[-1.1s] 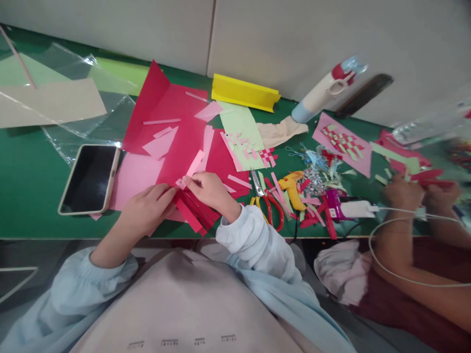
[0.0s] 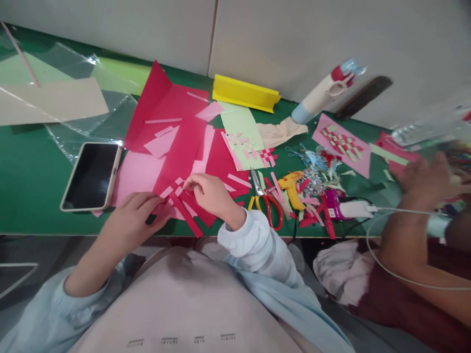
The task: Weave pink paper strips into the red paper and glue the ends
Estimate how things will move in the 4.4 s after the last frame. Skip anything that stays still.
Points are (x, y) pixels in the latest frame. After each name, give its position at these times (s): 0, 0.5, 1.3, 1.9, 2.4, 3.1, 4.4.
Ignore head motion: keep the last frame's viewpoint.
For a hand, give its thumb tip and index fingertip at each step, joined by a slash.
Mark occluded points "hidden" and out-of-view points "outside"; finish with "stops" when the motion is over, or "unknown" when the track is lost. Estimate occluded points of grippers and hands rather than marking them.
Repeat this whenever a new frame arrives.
pink paper strip: (175, 203) (171, 204) (178, 189) (183, 183) (183, 182) (171, 190) (179, 197)
left hand: (167, 213)/(165, 203) (163, 209)/(165, 195) (165, 210)/(173, 199) (167, 206)/(174, 192) (162, 203)/(171, 195) (167, 191)/(160, 180) (183, 203)/(176, 193)
right hand: (197, 186)/(182, 190) (172, 213)/(171, 209) (187, 191)/(187, 183) (184, 185)/(189, 171) (180, 188)/(188, 192) (167, 205)/(164, 193) (185, 190)/(177, 180)

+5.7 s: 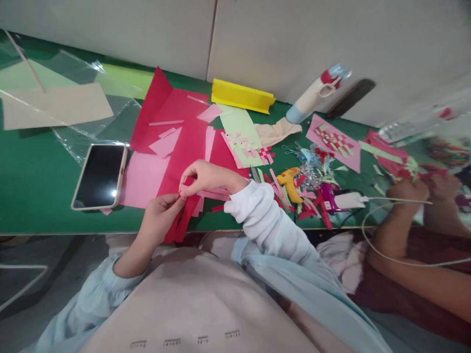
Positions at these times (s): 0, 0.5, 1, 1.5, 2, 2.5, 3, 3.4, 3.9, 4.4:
left hand: (189, 198)/(184, 208) (189, 200)/(186, 211) (182, 193)/(184, 199) (189, 199)/(187, 202) (183, 194)/(181, 203) (180, 198)/(176, 197) (170, 202)/(177, 196) (173, 203)/(189, 199) (171, 203)/(182, 203) (177, 200)/(185, 196)
right hand: (183, 194)/(183, 193) (188, 191)/(184, 192) (196, 192)/(211, 179) (199, 190)/(212, 177) (198, 185)/(209, 176) (195, 183)/(203, 176) (195, 192)/(190, 195) (198, 193)/(187, 195) (196, 193)/(185, 193) (218, 188)/(209, 192)

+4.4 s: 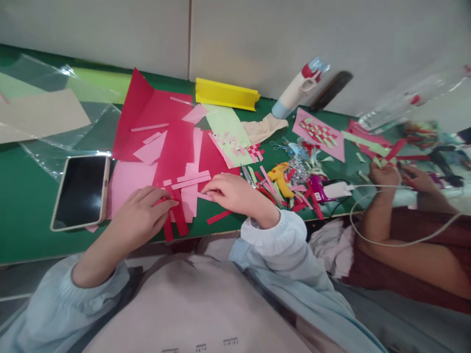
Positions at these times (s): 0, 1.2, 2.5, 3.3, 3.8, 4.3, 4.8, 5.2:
pink paper strip: (206, 197) (208, 153) (169, 223) (179, 225) (182, 219) (192, 230) (182, 229) (174, 251)
left hand: (168, 208)/(176, 203) (191, 192)/(195, 193) (161, 217)/(155, 216) (181, 244)/(175, 253) (190, 230)/(182, 235) (180, 228)/(176, 233) (173, 231)/(169, 237) (169, 253)/(170, 253)
right hand: (209, 191)/(201, 197) (223, 158)/(221, 160) (189, 232)/(195, 216) (183, 207)/(190, 186) (174, 219)/(181, 213) (184, 229)/(188, 231) (181, 229)/(189, 226) (175, 260)/(184, 252)

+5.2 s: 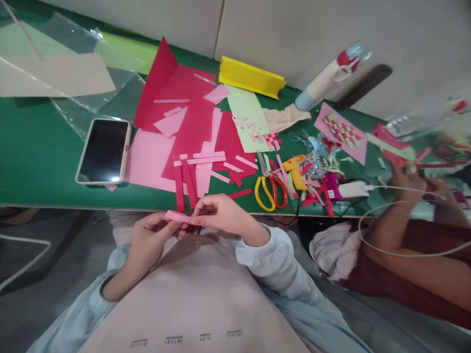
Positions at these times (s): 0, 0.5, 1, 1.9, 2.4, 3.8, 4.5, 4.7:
pink paper strip: (185, 219) (207, 203) (206, 210) (198, 208) (195, 206) (191, 204) (188, 210) (188, 209)
left hand: (181, 219)/(181, 220) (176, 214)/(176, 207) (180, 209)/(182, 206) (177, 205)/(180, 202) (176, 204)/(180, 201) (172, 197)/(178, 195) (172, 201)/(182, 199) (171, 200)/(182, 200)
right hand: (187, 225)/(194, 221) (213, 207)/(216, 207) (212, 212)/(213, 212) (204, 209)/(206, 213) (201, 206)/(203, 210) (196, 203)/(196, 202) (195, 210)/(195, 210) (196, 210)/(195, 209)

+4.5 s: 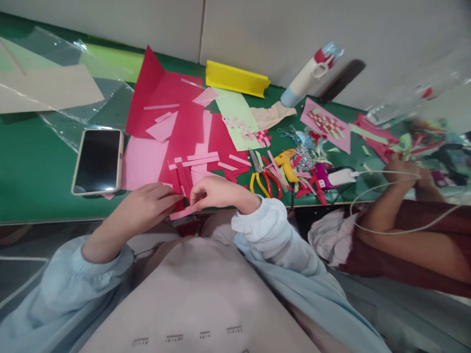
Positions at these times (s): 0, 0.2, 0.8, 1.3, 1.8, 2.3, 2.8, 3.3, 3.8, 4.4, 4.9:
pink paper strip: (188, 211) (188, 211) (189, 211) (192, 212) (191, 211) (188, 209) (186, 211) (186, 201) (184, 183) (184, 171) (184, 169)
left hand: (170, 204)/(181, 202) (169, 204)/(180, 202) (172, 203)/(179, 202) (174, 202)/(181, 197) (175, 201)/(177, 200) (173, 201)/(176, 197) (176, 198)/(179, 195) (174, 195)/(176, 193) stops
right hand: (194, 211)/(194, 210) (195, 210)/(194, 209) (199, 209)/(195, 210) (200, 210)/(197, 211) (199, 209)/(198, 211) (196, 207)/(194, 212) (192, 208)/(193, 213) (194, 199)/(193, 205) (188, 182)/(191, 188) (186, 170)/(187, 174) (188, 167)/(193, 173)

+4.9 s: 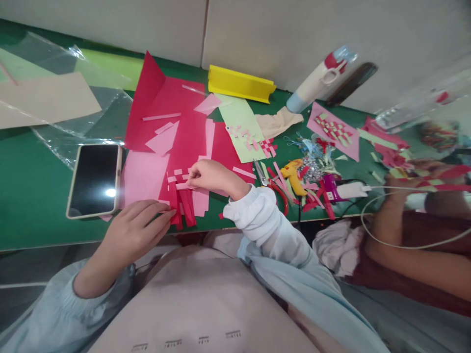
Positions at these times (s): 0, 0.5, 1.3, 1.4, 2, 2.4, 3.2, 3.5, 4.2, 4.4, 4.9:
pink paper strip: (185, 185) (185, 187) (185, 185) (185, 185) (199, 189) (195, 185) (194, 188) (190, 190) (170, 187) (173, 184) (169, 184)
left hand: (166, 220)/(175, 215) (164, 223)/(174, 221) (177, 207)/(184, 201) (177, 207)/(184, 201) (182, 198)/(178, 188) (181, 191)/(178, 186) (172, 188)/(163, 165) (173, 186)/(153, 158) (178, 192)/(174, 189) (178, 191)/(175, 186) (177, 189)/(170, 189)
right hand: (190, 183)/(195, 189) (191, 184)/(194, 191) (188, 183)/(192, 186) (189, 182)/(192, 185) (182, 172)/(187, 186) (181, 171)/(184, 185) (187, 175)/(186, 187) (186, 175)/(185, 188) (186, 172)/(179, 183) (188, 208)/(188, 204) (189, 224)/(189, 218)

